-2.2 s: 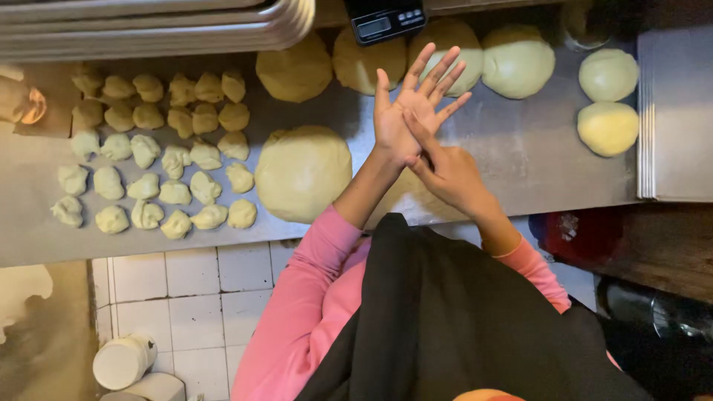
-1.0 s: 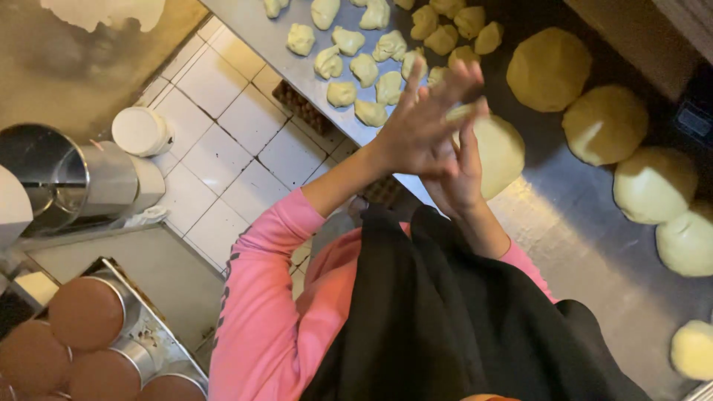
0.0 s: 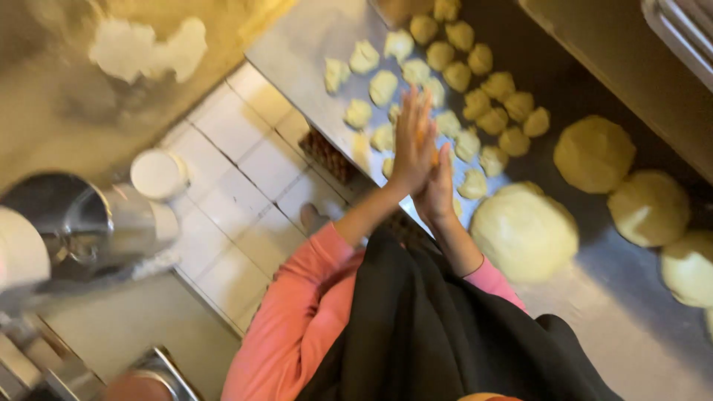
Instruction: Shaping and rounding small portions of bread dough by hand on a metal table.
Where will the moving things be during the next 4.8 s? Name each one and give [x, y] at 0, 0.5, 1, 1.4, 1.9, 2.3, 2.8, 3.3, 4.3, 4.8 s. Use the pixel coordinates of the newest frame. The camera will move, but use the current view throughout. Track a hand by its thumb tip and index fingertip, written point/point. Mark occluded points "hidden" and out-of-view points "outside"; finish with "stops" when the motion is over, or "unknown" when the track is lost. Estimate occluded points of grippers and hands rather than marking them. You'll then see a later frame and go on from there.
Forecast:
left hand: [439, 128]/[426, 90] outside outside outside outside outside outside outside outside outside
right hand: [448, 146]/[420, 126] outside outside [411, 9]/[406, 6] outside outside outside outside outside outside

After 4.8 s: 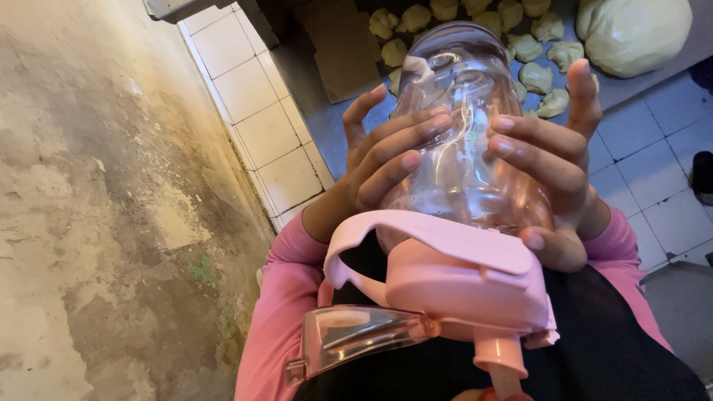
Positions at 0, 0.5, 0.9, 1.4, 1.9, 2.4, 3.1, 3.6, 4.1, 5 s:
clear water bottle with pink lid: [465, 192] [464, 190] [467, 191] [466, 191] [466, 191] [454, 190] [386, 177] [313, 47] hidden hidden
left hand: [445, 175]/[414, 151] [445, 175]/[415, 149] [447, 174]/[417, 152] [449, 172]/[414, 151] [448, 172]/[418, 152] [438, 163]/[402, 150] [380, 186]/[353, 119] [330, 81]/[296, 30] [304, 21]/[284, 1] [277, 9]/outside
right hand: [495, 233]/[530, 226] [485, 228]/[526, 228] [488, 232]/[529, 228] [485, 231]/[526, 224] [485, 225]/[532, 223] [470, 212]/[515, 214] [404, 156]/[404, 131] [334, 84]/[317, 27] [312, 41]/[306, 2] [297, 14]/outside

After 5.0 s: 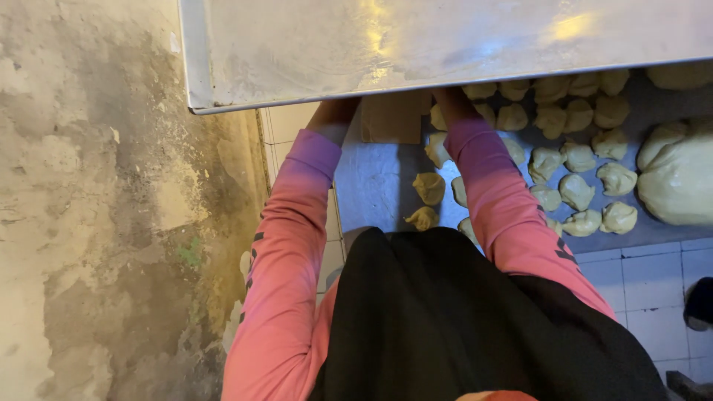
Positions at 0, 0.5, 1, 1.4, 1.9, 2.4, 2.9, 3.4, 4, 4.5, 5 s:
brown cardboard sheet: [393, 116] [388, 121] [366, 129] [350, 132] [368, 118] stops
small dough piece: [422, 218] [422, 218] [422, 218] [422, 218] [422, 218] [438, 248] [425, 268] [399, 270] [428, 254] [433, 247] [456, 263]
small dough piece: [429, 187] [429, 187] [429, 187] [429, 187] [437, 195] [444, 203] [444, 178] [432, 198] [438, 202] stops
left hand: [366, 56]/[358, 36] [372, 123]/[356, 111] [338, 114]/[329, 114] [325, 98]/[312, 83] [333, 171]/[322, 156] [436, 258]/[439, 238] [428, 261]/[424, 252] [398, 263]/[392, 245] [432, 263]/[430, 242] [451, 248]/[448, 227] [450, 264]/[461, 255]
right hand: [385, 73]/[406, 40] [403, 139]/[416, 123] [385, 147]/[387, 132] [348, 156]/[352, 142] [404, 203]/[418, 177] [441, 206]/[439, 196] [437, 176]/[452, 158] [425, 213]/[424, 197] [520, 290]/[518, 278] [533, 317]/[533, 309] [514, 302]/[510, 294]

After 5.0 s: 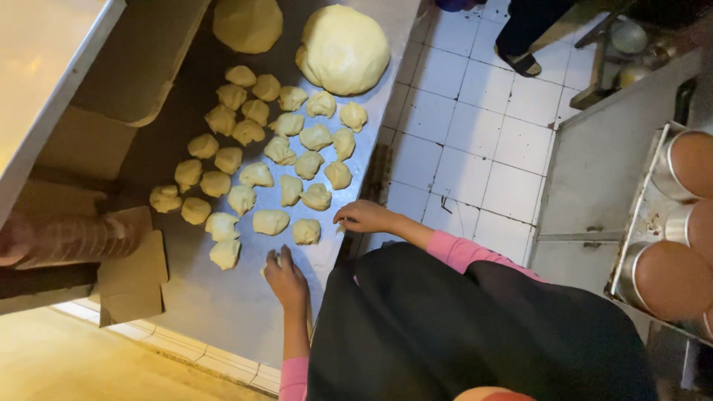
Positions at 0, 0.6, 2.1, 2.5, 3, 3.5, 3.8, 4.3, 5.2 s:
small dough piece: [275, 265] [270, 313] [297, 271] [256, 291] [303, 268] [285, 312] [312, 282] [272, 311] [289, 312]
left hand: [292, 263]/[288, 250] [281, 299]/[271, 302] [282, 263]/[282, 254] [236, 300]/[234, 286] [284, 270]/[285, 259] [264, 325]/[263, 307] [297, 283]/[297, 271] [253, 323]/[251, 307] [276, 319]/[268, 309]
right hand: [341, 224]/[336, 223] [250, 308]/[248, 309] [290, 266]/[287, 263] [243, 299]/[246, 294] [294, 272]/[289, 265] [276, 318]/[275, 315] [305, 285]/[301, 282] [266, 318]/[263, 312] [281, 321]/[274, 316]

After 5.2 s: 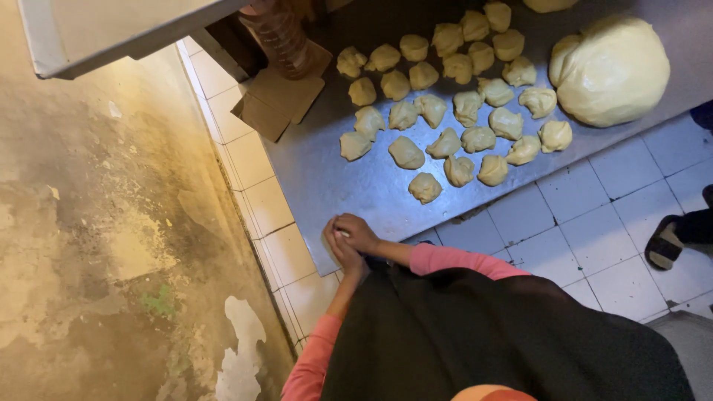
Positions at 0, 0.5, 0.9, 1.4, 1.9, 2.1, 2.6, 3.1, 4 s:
small dough piece: [340, 234] [352, 189] [373, 222] [333, 197] [352, 169] [331, 192] [352, 175] [375, 203] [377, 170]
left hand: [336, 231]/[335, 218] [349, 182]/[353, 174] [373, 215]/[372, 205] [320, 195]/[327, 183] [337, 162]/[348, 154] [312, 190]/[322, 176] [341, 169]/[348, 162] [370, 197]/[370, 186] [364, 163]/[375, 156]
right hand: [335, 235]/[334, 227] [346, 185]/[348, 180] [369, 221]/[367, 213] [324, 195]/[327, 191] [348, 165]/[350, 163] [322, 190]/[325, 185] [346, 171]/[348, 169] [369, 203]/[370, 198] [370, 166]/[373, 164]

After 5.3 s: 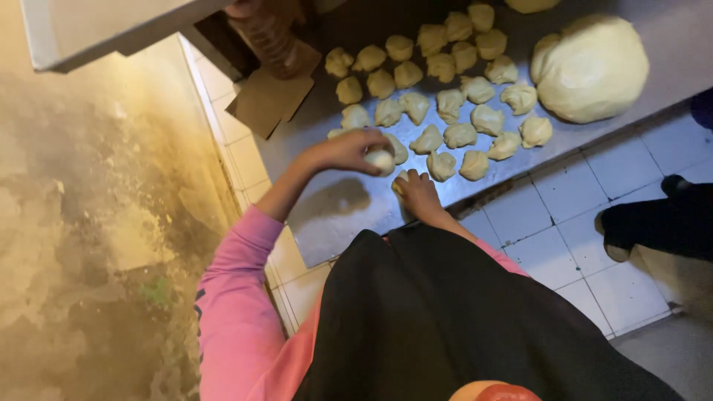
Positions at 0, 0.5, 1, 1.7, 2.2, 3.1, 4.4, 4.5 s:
small dough piece: [403, 183] [404, 208] [438, 231] [392, 245] [384, 216] [362, 208] [394, 185] [377, 184]
right hand: [403, 192]/[395, 181] [408, 218]/[408, 207] [441, 235]/[446, 226] [398, 244]/[396, 239] [381, 222]/[377, 213] [355, 211]/[359, 214] [393, 178]/[386, 180] [378, 178]/[372, 180]

